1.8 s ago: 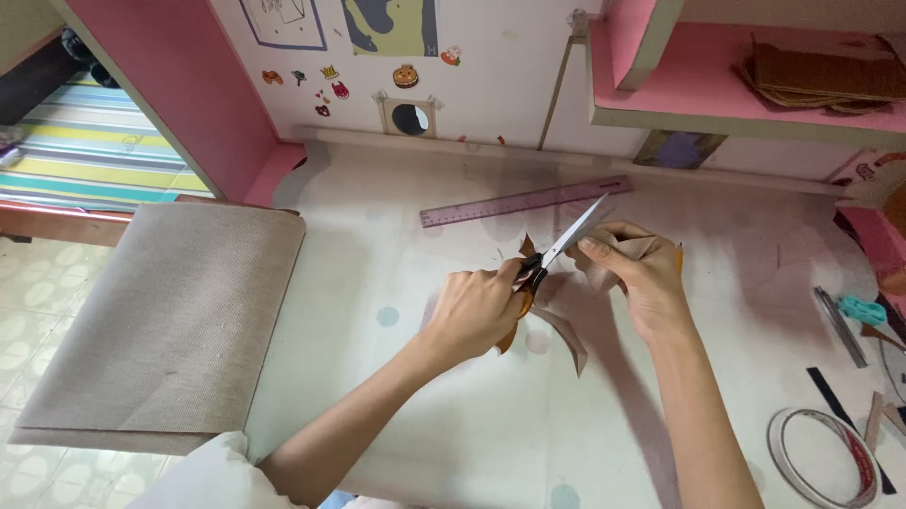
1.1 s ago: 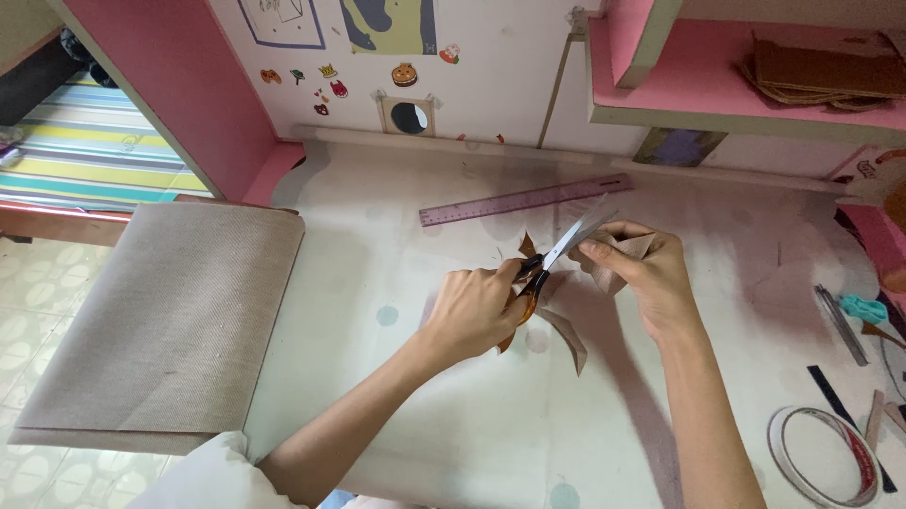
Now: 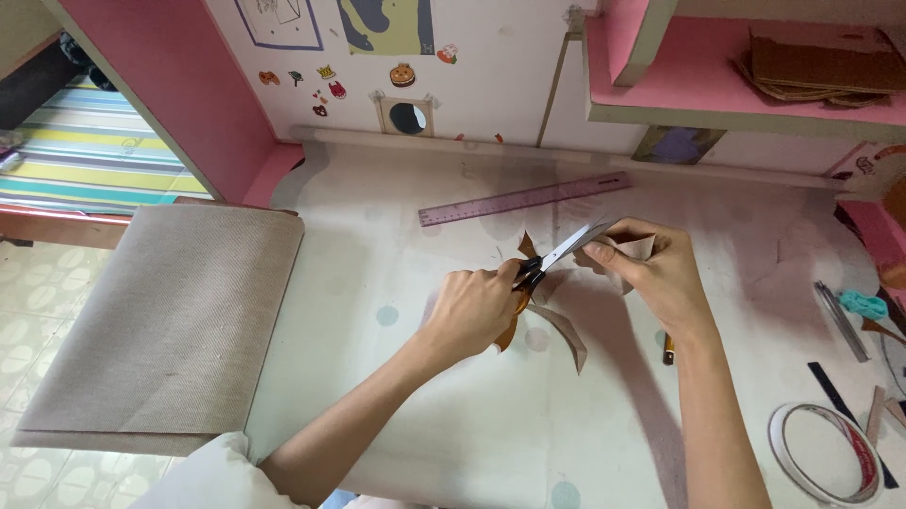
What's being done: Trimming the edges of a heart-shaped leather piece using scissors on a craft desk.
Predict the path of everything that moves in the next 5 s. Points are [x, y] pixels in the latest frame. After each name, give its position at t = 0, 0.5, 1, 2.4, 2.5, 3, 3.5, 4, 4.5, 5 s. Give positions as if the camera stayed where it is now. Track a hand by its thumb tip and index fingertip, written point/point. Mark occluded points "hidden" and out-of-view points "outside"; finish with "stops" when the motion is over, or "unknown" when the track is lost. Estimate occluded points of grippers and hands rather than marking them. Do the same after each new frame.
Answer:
orange-handled scissors: [546, 262] [545, 263] [540, 263] [527, 234] [523, 233] [489, 212] [433, 213] stops
plain beige leather heart: [617, 256] [614, 252] [611, 254] [589, 248] [589, 244] [599, 238] [586, 248] [560, 267] [541, 271] hidden
brown leather heart with stitched hearts: [505, 327] [505, 327] [505, 327] [505, 327] [505, 327] [505, 327] [489, 320] [522, 286] stops
left hand: [507, 299]/[509, 274] [501, 295]/[502, 279] [494, 293]/[495, 275] [539, 275]/[549, 279] [538, 273]/[543, 277] [480, 248]/[471, 246] [484, 331]/[476, 281] [525, 288]/[513, 224] [525, 279]/[511, 274] [519, 267]/[519, 259]
right hand: [580, 242]/[586, 247] [589, 243]/[585, 244] [585, 254]/[583, 252] [605, 217]/[608, 225] [583, 232]/[605, 221] [608, 228]/[605, 227] [575, 268]/[597, 250] [553, 258]/[547, 274] [532, 277]/[531, 267] [539, 267]/[533, 266]

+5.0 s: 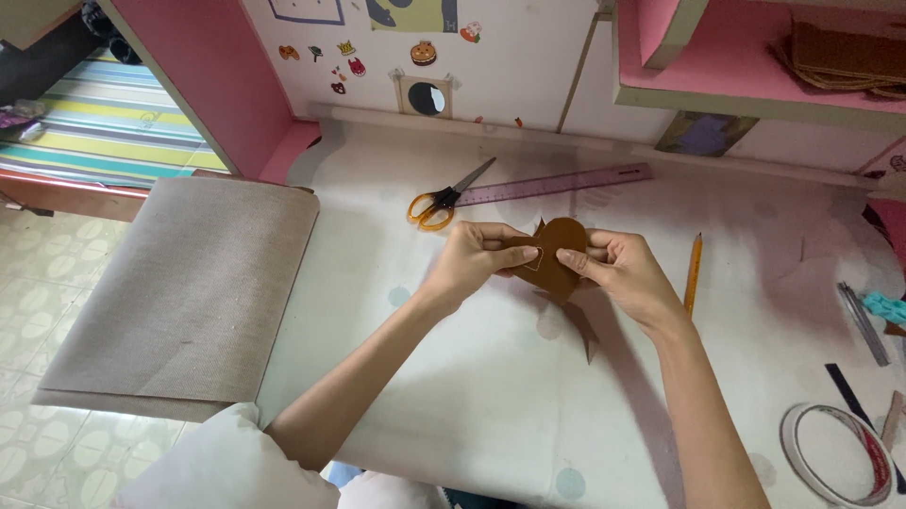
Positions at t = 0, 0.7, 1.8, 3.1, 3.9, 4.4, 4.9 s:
right hand: [557, 254]/[551, 252] [558, 251]/[548, 252] [548, 247]/[540, 249] [539, 289]/[540, 255] [541, 281]/[541, 259] [545, 283]/[543, 262] [550, 256]/[548, 245]

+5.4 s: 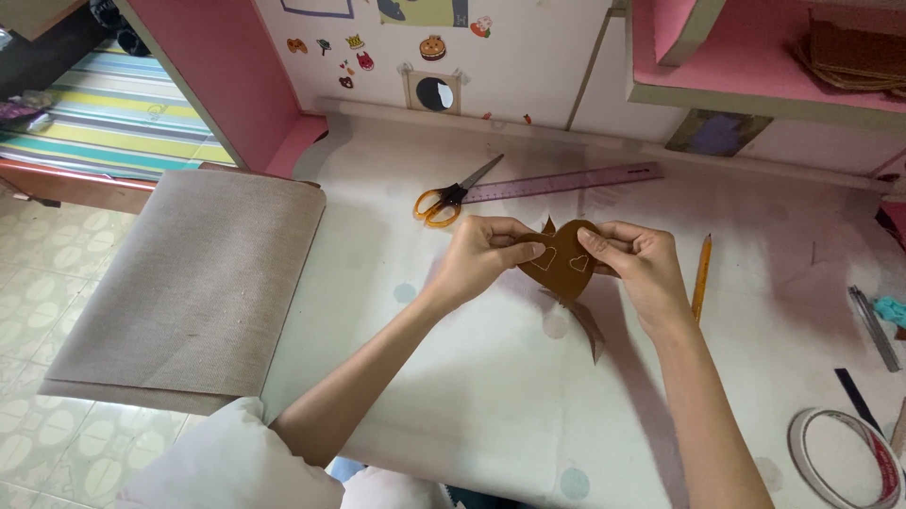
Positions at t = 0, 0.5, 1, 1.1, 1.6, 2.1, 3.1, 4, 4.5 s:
orange-handled scissors: [459, 192] [459, 192] [459, 192] [459, 192] [459, 192] [459, 192] [459, 192] [454, 196] [526, 210]
plain beige leather heart: hidden hidden hidden hidden hidden hidden [542, 269] [558, 276] [558, 276]
brown leather heart with stitched hearts: [562, 259] [562, 261] [560, 247] [560, 247] [561, 253] [564, 262] [566, 259] [590, 247] [607, 238]
left hand: [541, 251]/[546, 243] [540, 240]/[545, 240] [551, 272]/[549, 270] [552, 271]/[550, 269] [545, 275]/[545, 273] [543, 248]/[550, 262] [544, 251]/[539, 258] [442, 222]/[432, 221] [546, 254]/[532, 242]
right hand: [576, 229]/[571, 238] [575, 227]/[570, 236] [582, 219]/[577, 226] [586, 219]/[581, 226] [566, 241]/[571, 235] [557, 250]/[568, 246] [564, 243]/[563, 242] [599, 232]/[588, 243] [585, 236]/[604, 241]

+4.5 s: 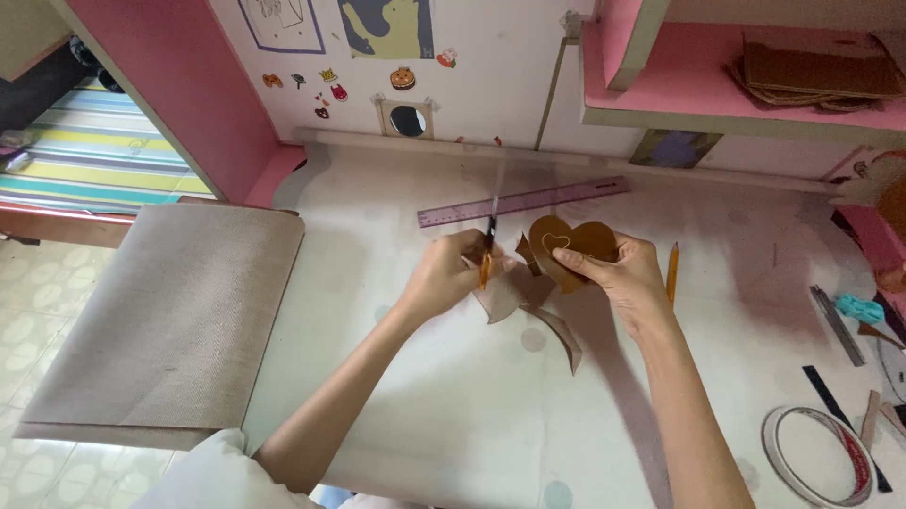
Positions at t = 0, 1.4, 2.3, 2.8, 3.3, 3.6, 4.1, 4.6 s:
orange-handled scissors: [491, 229] [538, 257] [538, 258] [521, 236] [462, 196] [464, 195] [535, 247] [542, 259]
plain beige leather heart: [507, 290] [507, 290] [507, 290] [507, 290] [491, 291] [514, 271] [594, 228] [613, 217]
brown leather heart with stitched hearts: [571, 252] [620, 237] [618, 236] [603, 258] [588, 277] stops
left hand: [515, 270]/[503, 259] [513, 295]/[498, 288] [511, 293]/[500, 287] [506, 270]/[507, 252] [479, 222]/[479, 227] [482, 222]/[481, 235] [515, 293]/[514, 282] [527, 304]/[511, 283]
right hand: [551, 251]/[570, 254] [585, 240]/[600, 228] [585, 245]/[601, 229] [599, 246]/[637, 221] [497, 312]/[519, 272] [517, 285]/[526, 257] [575, 248]/[595, 225] [582, 242]/[610, 208]

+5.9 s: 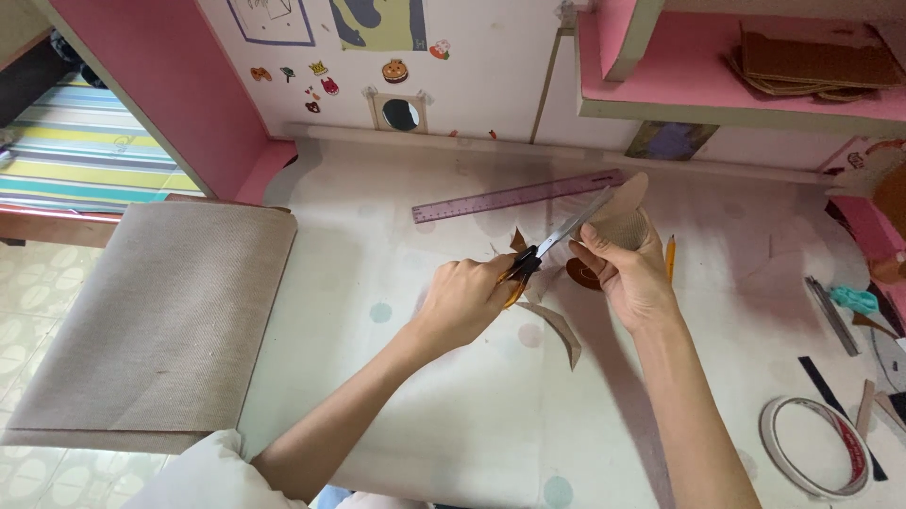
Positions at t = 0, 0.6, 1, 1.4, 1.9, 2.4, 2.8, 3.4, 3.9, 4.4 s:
plain beige leather heart: [617, 215] [616, 214] [611, 217] [586, 229] [585, 229] [586, 229] [588, 227] [612, 223] stops
left hand: [512, 288]/[505, 283] [508, 285]/[505, 281] [521, 294]/[511, 280] [521, 290]/[512, 273] [508, 286]/[505, 278] [505, 281]/[500, 282] [504, 280]/[499, 285] [514, 292]/[509, 265] [518, 305]/[504, 268] [520, 306]/[505, 273]
right hand: [584, 228]/[606, 215] [586, 222]/[607, 215] [600, 211]/[604, 210] [574, 224]/[575, 228] [572, 225]/[573, 227] [569, 224]/[575, 227] [571, 221]/[581, 226] [573, 242]/[601, 219] [580, 261]/[610, 220] [583, 265]/[641, 207]

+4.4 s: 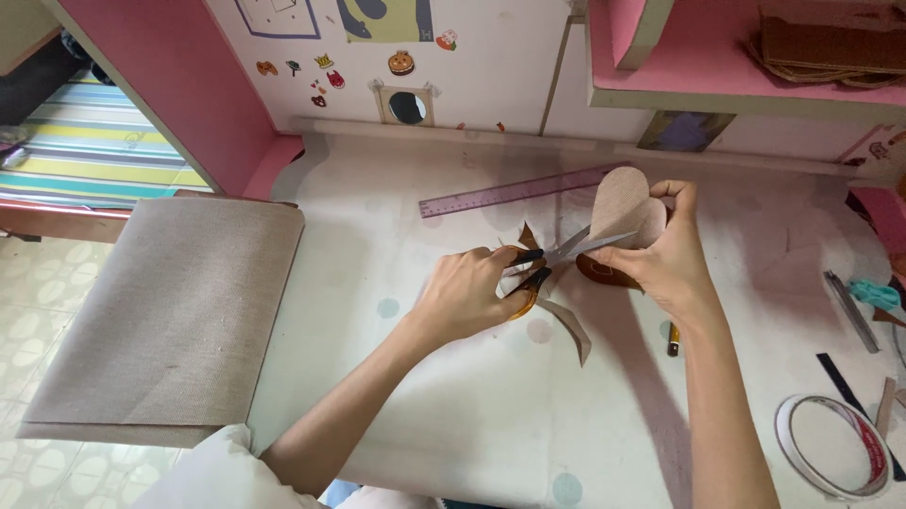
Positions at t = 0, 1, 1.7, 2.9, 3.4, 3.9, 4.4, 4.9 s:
orange-handled scissors: [552, 257] [555, 257] [556, 256] [557, 261] [554, 257] [548, 249] [545, 245] [544, 240]
plain beige leather heart: [624, 211] [632, 192] [631, 195] [636, 201] [631, 198] [633, 193] [633, 197] [631, 205]
left hand: [527, 301]/[512, 267] [527, 299]/[517, 287] [527, 300]/[519, 283] [527, 299]/[517, 287] [523, 293]/[514, 280] [519, 286]/[513, 274] [515, 282]/[509, 270] [511, 281]/[507, 272]
right hand: [592, 259]/[652, 200] [606, 244]/[622, 208] [605, 244]/[636, 190] [610, 243]/[646, 187] [610, 240]/[645, 170] [601, 232]/[623, 195] [594, 233]/[610, 205] [587, 226]/[599, 208]

